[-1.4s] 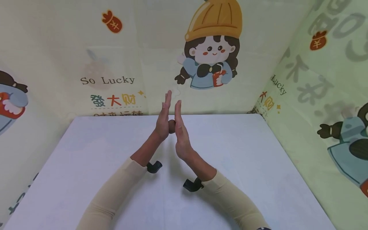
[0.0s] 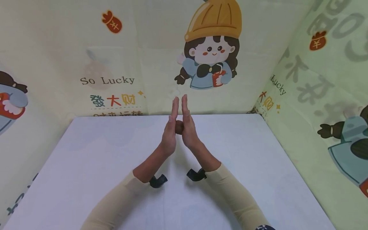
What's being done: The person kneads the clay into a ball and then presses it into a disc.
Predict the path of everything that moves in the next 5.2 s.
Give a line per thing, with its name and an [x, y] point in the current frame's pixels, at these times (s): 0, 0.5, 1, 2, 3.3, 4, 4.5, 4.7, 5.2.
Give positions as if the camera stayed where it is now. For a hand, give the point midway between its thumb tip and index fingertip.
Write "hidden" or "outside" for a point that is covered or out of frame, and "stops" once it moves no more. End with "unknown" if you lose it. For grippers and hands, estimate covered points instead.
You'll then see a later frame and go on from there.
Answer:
brown clay ball: [179, 127] [173, 127] [170, 127] hidden [176, 129] [172, 128] [174, 129] [175, 130] [177, 131]
left hand: [174, 106] [164, 99] [161, 97] [178, 111] [167, 102] [164, 100] [173, 104] [175, 105] [174, 107]
right hand: [185, 102] [178, 109] [174, 115] [182, 103] [178, 110] [174, 115] [177, 109] [177, 106] [179, 104]

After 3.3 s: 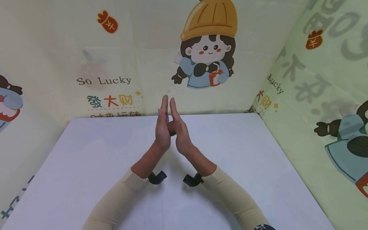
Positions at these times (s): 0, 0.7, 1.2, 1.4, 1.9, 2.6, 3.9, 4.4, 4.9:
left hand: [162, 102] [160, 100] [169, 104] [171, 104] [170, 107] [166, 107] [163, 100] [169, 104] [173, 109]
right hand: [174, 109] [169, 114] [172, 108] [172, 105] [174, 103] [177, 103] [171, 111] [172, 107] [180, 102]

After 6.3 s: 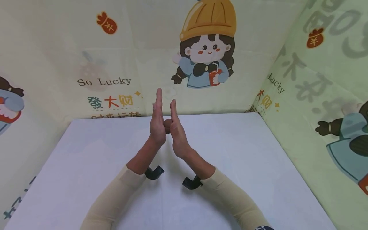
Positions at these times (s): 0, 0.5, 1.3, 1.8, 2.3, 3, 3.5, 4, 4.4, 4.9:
brown clay ball: [168, 126] [169, 125] [174, 129] [178, 127] [174, 127] [170, 125] [172, 126] [174, 130] [174, 128] [174, 126]
left hand: [156, 95] [163, 99] [173, 108] [173, 109] [163, 102] [158, 94] [167, 101] [171, 108] [170, 110] [166, 107]
right hand: [173, 110] [171, 112] [177, 104] [183, 99] [179, 105] [174, 112] [175, 110] [176, 106] [178, 100] [177, 100]

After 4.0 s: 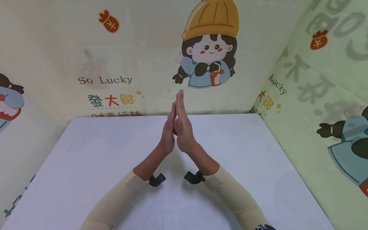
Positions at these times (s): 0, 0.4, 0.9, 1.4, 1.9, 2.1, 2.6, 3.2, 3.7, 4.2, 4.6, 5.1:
brown clay ball: [175, 130] [176, 127] [175, 126] [172, 129] [167, 127] [167, 126] [174, 126] [178, 129] [180, 130] [175, 128] [172, 128] [167, 127]
left hand: [172, 108] [172, 109] [168, 106] [161, 104] [155, 96] [157, 96] [168, 102] [173, 109] [174, 111] [166, 102] [160, 97] [156, 95]
right hand: [178, 105] [179, 100] [179, 99] [174, 107] [169, 114] [169, 113] [176, 107] [183, 101] [185, 102] [181, 106] [175, 112] [169, 117]

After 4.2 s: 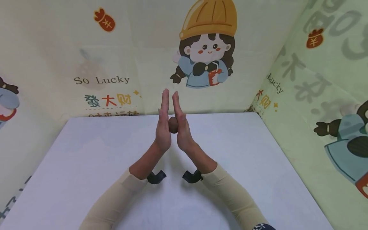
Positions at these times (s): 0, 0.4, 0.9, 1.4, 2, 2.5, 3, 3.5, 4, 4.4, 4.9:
brown clay ball: [173, 125] [169, 125] [165, 124] [168, 123] [173, 126] [172, 125] [167, 124] [165, 123] [165, 122] [168, 121] [171, 125]
left hand: [163, 98] [157, 94] [154, 92] [165, 98] [169, 105] [166, 103] [157, 94] [152, 89] [160, 93] [166, 97] [170, 103]
right hand: [179, 102] [173, 108] [167, 113] [169, 104] [177, 100] [175, 100] [173, 105] [170, 109] [168, 110] [170, 107] [174, 102]

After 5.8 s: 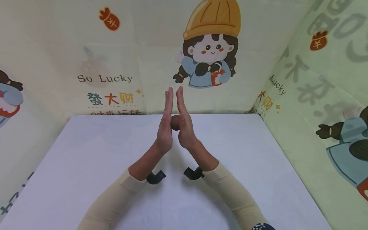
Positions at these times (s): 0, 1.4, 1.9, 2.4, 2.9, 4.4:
brown clay ball: [175, 123] [168, 120] [175, 123] [177, 122] [174, 122] [172, 123]
left hand: [168, 100] [162, 92] [172, 102] [171, 102] [165, 98] [168, 97]
right hand: [180, 100] [172, 108] [179, 98] [182, 97] [179, 101] [176, 105]

